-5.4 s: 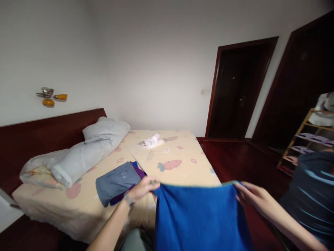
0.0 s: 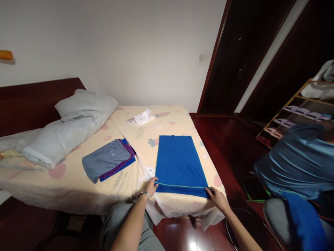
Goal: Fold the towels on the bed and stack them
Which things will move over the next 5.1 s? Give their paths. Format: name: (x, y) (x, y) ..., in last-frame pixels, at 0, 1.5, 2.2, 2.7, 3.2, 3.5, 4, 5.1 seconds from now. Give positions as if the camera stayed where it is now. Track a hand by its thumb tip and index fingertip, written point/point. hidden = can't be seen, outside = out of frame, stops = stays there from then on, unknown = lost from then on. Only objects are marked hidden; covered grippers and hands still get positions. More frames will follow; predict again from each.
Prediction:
left hand: (157, 185)/(159, 180) (155, 180)/(156, 179) (154, 174)/(156, 174) (156, 182)/(155, 179) (158, 189)/(160, 182) (156, 180)/(157, 180) (155, 170)/(157, 171) unknown
right hand: (206, 188)/(206, 191) (209, 184)/(207, 184) (208, 177)/(206, 177) (206, 182)/(207, 180) (206, 191)/(203, 183) (206, 183)/(205, 181) (206, 174)/(206, 175) (205, 179)/(206, 184)

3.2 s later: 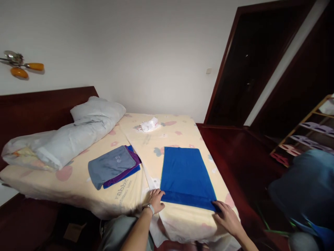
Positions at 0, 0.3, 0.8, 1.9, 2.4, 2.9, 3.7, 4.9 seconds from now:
blue towel with green trim: (186, 178) (186, 175) (186, 172) (187, 180) (187, 182) (188, 180) (186, 177) (187, 187)
left hand: (163, 203)/(166, 195) (161, 193)/(162, 193) (161, 182)/(163, 183) unknown
right hand: (217, 213)/(213, 203) (217, 203)/(216, 201) (217, 192)/(216, 193) (216, 198)/(217, 204) (220, 204)/(222, 205) (220, 209)/(218, 204) (214, 194)/(214, 190) (220, 207)/(221, 204)

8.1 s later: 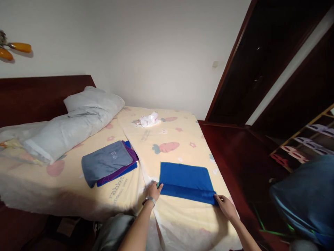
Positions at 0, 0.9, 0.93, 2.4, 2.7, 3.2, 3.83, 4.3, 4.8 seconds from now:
blue towel with green trim: (186, 183) (187, 191) (187, 191) (187, 184) (188, 192) (187, 187) (186, 183) (186, 180) (189, 182)
left hand: (161, 184)/(157, 187) (157, 194)/(157, 187) (157, 194)/(158, 188) (161, 182)/(161, 186) (158, 192)/(158, 186) (160, 187)/(162, 184) (160, 178)/(159, 179) (161, 180)/(163, 175) (165, 173)/(163, 174)
right hand: (215, 195)/(216, 199) (219, 206)/(220, 204) (219, 207)/(220, 204) (212, 189)/(215, 196) (219, 204)/(219, 198) (215, 197)/(214, 195) (214, 196)/(211, 186) (209, 181)/(211, 184) (215, 184)/(220, 190)

